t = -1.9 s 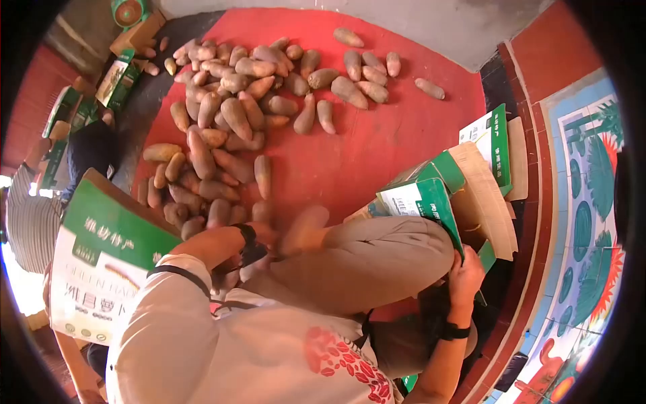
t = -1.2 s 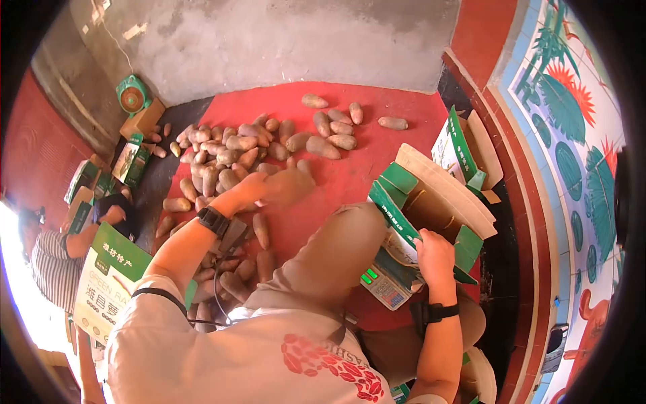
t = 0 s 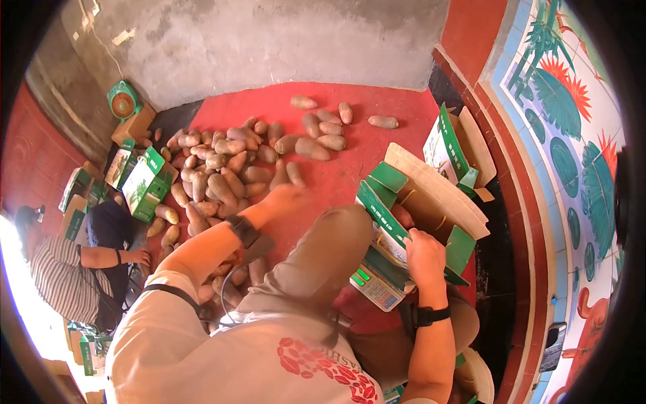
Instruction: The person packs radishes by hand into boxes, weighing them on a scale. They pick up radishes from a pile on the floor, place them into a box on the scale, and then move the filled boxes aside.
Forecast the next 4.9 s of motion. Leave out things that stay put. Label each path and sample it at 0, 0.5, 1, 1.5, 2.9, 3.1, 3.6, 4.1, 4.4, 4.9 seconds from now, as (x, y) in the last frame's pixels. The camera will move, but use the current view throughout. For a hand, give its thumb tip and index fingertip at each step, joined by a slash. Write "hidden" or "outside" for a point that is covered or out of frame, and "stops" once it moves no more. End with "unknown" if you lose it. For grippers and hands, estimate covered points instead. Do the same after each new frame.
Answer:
long reddish-brown radish: (257, 271) (257, 271) hidden hidden (366, 161) (403, 194) (411, 220) stops
left hand: (303, 203)/(305, 198) (258, 290)/(261, 283) (262, 277)/(266, 263) (258, 274)/(261, 262) (356, 174)/(344, 146) (396, 201)/(395, 171) (380, 195)/(387, 170) (258, 269)/(256, 266) (264, 288)/(262, 286) (269, 298)/(269, 296)

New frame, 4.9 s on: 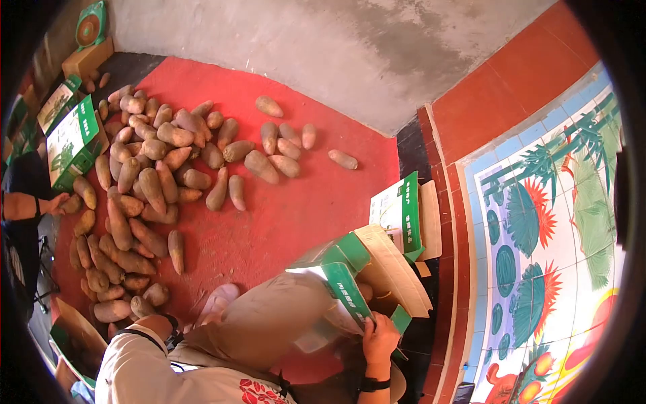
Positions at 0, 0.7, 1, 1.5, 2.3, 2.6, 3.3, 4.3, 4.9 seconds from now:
thick reddish-brown radish: hidden hidden hidden hidden (213, 237) (295, 211) (355, 278) (360, 291) (357, 292)
left hand: (191, 326)/(190, 322) (194, 334)/(195, 328) (192, 333)/(193, 328) (190, 330)/(191, 325) (215, 254)/(213, 236) (302, 257)/(296, 225) (364, 304)/(381, 282) (378, 314)/(393, 302) (344, 275)/(356, 260)
right hand: (368, 320)/(373, 315) (369, 320)/(372, 317) (368, 320)/(372, 317) (367, 323)/(371, 318) (366, 326)/(370, 327) (403, 329)/(401, 332) (419, 333)/(414, 336) (399, 324)/(397, 330) (400, 322)/(397, 327)

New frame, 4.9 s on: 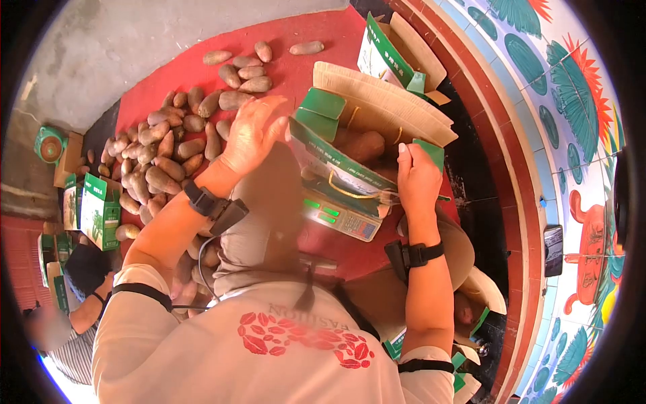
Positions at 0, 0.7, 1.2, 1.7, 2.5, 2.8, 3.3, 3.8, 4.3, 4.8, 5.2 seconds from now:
yellowish-brown radish: hidden hidden (239, 206) (243, 191) (215, 193) (217, 186) hidden hidden hidden hidden hidden
left hand: (281, 120)/(283, 99) (233, 154)/(232, 149) (241, 193)/(241, 188) (250, 203)/(248, 177) (212, 215)/(217, 196) (222, 194)/(221, 182) (189, 159)/(188, 133) (183, 167)/(177, 137) (200, 132)/(197, 105) (212, 126)/(210, 100) (205, 134)/(203, 104)

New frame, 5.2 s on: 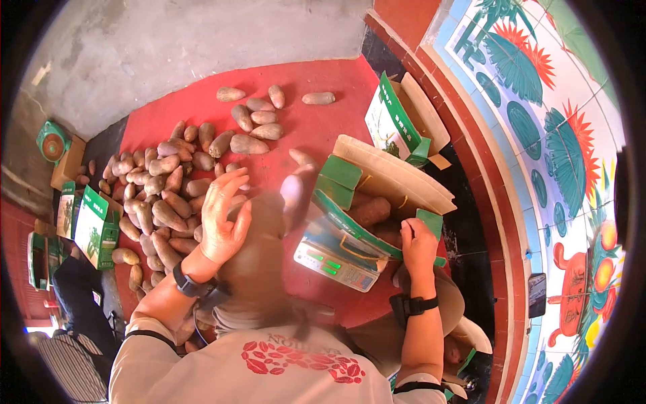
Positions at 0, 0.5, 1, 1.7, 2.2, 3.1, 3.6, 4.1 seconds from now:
left hand: (244, 204)/(245, 177) (268, 205)/(274, 180) (260, 200)/(266, 177) (309, 192)/(321, 168) (332, 193)/(344, 173) (335, 214)/(351, 191) (331, 218)/(346, 196) (328, 220)/(338, 202)
right hand: (405, 223)/(406, 223) (405, 225)/(407, 225) (404, 226)/(406, 229) (430, 232)/(430, 234) (474, 325)/(474, 326) outside unknown

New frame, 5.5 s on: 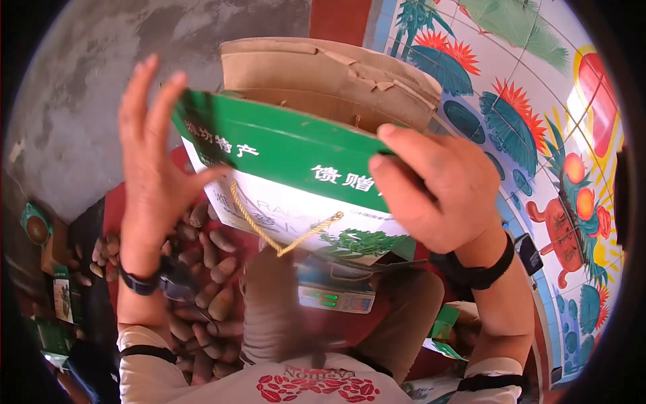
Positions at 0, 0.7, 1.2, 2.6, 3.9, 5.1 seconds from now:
green and white cardboard box: (308, 162) (228, 132) (248, 159) (314, 159) stops
left hand: (218, 158)/(187, 71) (158, 94)/(143, 85) (227, 122)/(218, 120) (299, 185)/(304, 179) (300, 222)/(305, 209) (312, 252)/(320, 230)
right hand: (392, 170)/(389, 164) (448, 175)/(444, 154) (383, 218)/(382, 210) (390, 235)/(389, 224) (382, 234)/(383, 235) (480, 317)/(482, 320)

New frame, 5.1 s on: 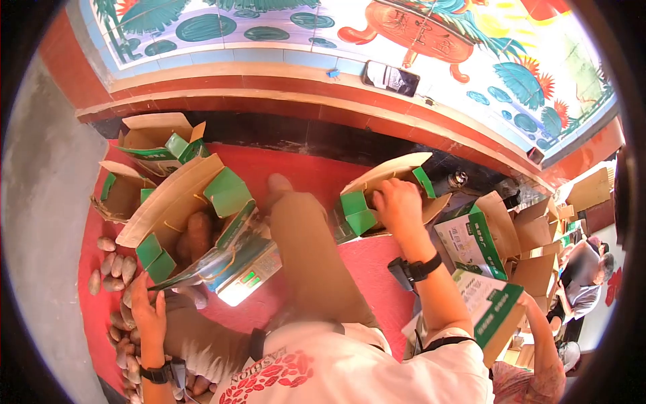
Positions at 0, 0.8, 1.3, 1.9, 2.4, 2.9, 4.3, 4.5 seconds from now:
green and white cardboard box: hidden (452, 311) (487, 287) (497, 238) (499, 223) (517, 166) (68, 311) (82, 307)
green and white cardboard box: hidden (480, 359) (480, 359) (480, 359) (474, 326) outside (87, 197) (97, 214)
left hand: (157, 295)/(144, 274) (161, 292)/(148, 271) (162, 290)/(152, 271) (162, 287)/(154, 270) (161, 294)/(152, 281) (166, 293)/(154, 280) (116, 349)/(103, 354) (125, 341)/(112, 346)
right hand: (377, 193)/(383, 193) (457, 296)/(466, 293) (475, 269)/(481, 266) (524, 256)/(547, 264) (516, 252)/(517, 252) (549, 215)/(544, 205) (62, 280)/(63, 281) (77, 281)/(81, 277)

